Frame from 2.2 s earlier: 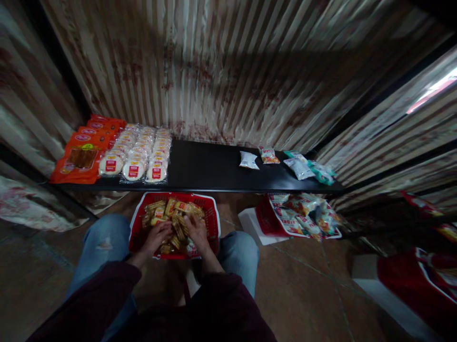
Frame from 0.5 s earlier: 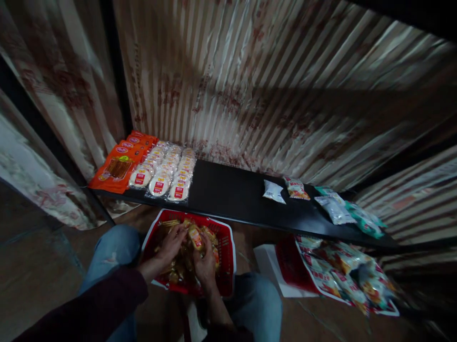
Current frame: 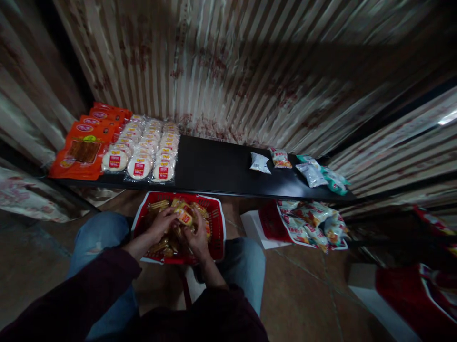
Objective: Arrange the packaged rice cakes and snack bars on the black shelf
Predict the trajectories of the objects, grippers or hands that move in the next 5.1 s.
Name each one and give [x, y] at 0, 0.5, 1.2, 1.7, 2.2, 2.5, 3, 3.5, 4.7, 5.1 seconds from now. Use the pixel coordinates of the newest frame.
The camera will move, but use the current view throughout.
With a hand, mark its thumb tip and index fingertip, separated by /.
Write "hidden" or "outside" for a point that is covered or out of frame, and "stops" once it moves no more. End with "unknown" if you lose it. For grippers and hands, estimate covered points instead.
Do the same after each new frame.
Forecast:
left hand: [181, 214]/[180, 212] [182, 215]/[180, 212] [186, 225]/[187, 215] [188, 221]/[191, 211] [176, 206]/[186, 204] [137, 167]/[142, 159] [137, 155]/[130, 144] [137, 154]/[131, 143] [187, 212]/[194, 202] [186, 216]/[195, 201]
right hand: [188, 227]/[193, 211] [186, 226]/[187, 217] [192, 224]/[192, 216] [196, 219]/[197, 213] [191, 220]/[191, 216] [180, 206]/[178, 200] [125, 132]/[127, 130] [124, 133]/[124, 128] [195, 212]/[192, 210] [193, 212]/[189, 207]

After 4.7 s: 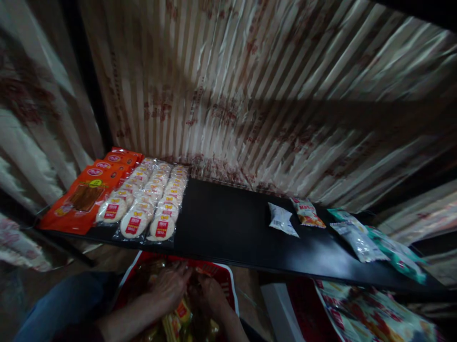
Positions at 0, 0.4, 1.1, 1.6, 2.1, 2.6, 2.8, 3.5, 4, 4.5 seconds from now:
small yellow snack pack with red label: [183, 311] [188, 285] [204, 222] [212, 214] [213, 213] [215, 214] [212, 211] [207, 206] stops
left hand: [181, 288]/[193, 270] [179, 296]/[195, 269] [204, 220]/[201, 205] [211, 211]/[207, 204] [211, 212]/[207, 210] [216, 219]/[210, 222] [214, 216]/[208, 215] [207, 212]/[210, 209] [202, 211]/[205, 208] [206, 210]/[204, 202]
right hand: [193, 287]/[190, 282] [189, 290]/[185, 280] [207, 229]/[208, 219] [222, 214]/[224, 208] [225, 211]/[226, 206] [224, 213]/[223, 217] [219, 214]/[219, 214] [214, 217]/[212, 207] [210, 219]/[207, 210] [209, 213]/[209, 205]

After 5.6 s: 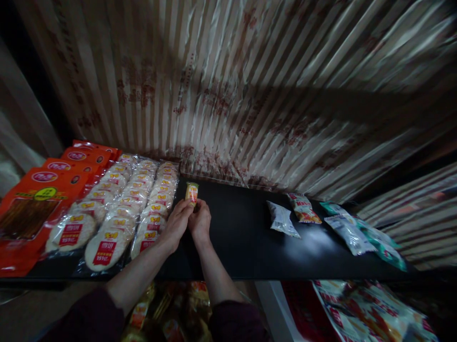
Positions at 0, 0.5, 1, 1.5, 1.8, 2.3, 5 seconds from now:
small yellow snack pack with red label: [191, 194] [188, 186] [184, 179] [182, 172] [182, 171] [181, 170] [178, 207]
left hand: [191, 207]/[193, 200] [192, 202]/[193, 194] [191, 196]/[194, 189] [192, 197]/[194, 189] [191, 200]/[193, 190] [192, 198]/[194, 188] outside
right hand: [189, 206]/[193, 201] [187, 197]/[191, 194] [184, 187]/[187, 187] [183, 181]/[186, 181] [182, 180]/[186, 179] [182, 180]/[185, 177] outside

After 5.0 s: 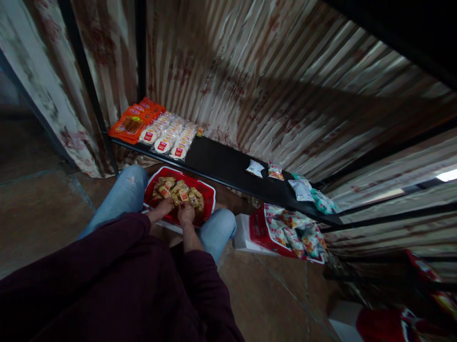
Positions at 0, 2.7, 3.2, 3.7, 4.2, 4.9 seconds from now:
left hand: [175, 206]/[178, 203] [179, 194]/[177, 195] [173, 192]/[174, 193] [173, 192]/[174, 194] [180, 195]/[181, 193] [185, 195]/[184, 192]
right hand: [181, 206]/[180, 204] [182, 199]/[181, 195] [183, 197]/[182, 193] [183, 197]/[181, 194] [181, 197]/[183, 193] [189, 195]/[190, 192]

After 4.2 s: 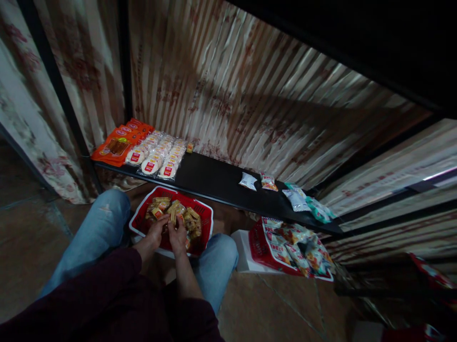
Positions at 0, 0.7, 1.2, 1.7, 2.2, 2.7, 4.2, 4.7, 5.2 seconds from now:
small yellow snack pack with red label: [174, 214] [177, 209] [186, 188] [189, 168] [189, 161] [192, 154] [192, 146] stops
left hand: [170, 219]/[170, 217] [175, 218]/[174, 215] [183, 201]/[184, 195] [185, 186]/[187, 179] [186, 177]/[189, 173] [192, 168]/[193, 167] [194, 157]/[196, 157] stops
right hand: [171, 221]/[173, 216] [179, 218]/[181, 214] [188, 199]/[190, 195] [191, 180]/[194, 179] [192, 174]/[191, 175] [196, 169]/[194, 169] [194, 159]/[193, 158] stops

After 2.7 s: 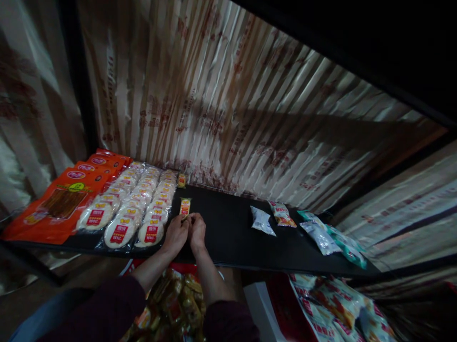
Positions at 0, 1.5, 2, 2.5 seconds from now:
small yellow snack pack with red label: [185, 207] [183, 187] stops
left hand: [185, 222]/[186, 216] [186, 198]/[189, 197] stops
right hand: [190, 218]/[187, 219] [186, 198]/[185, 196] [184, 196]/[185, 190] [187, 199]/[187, 192]

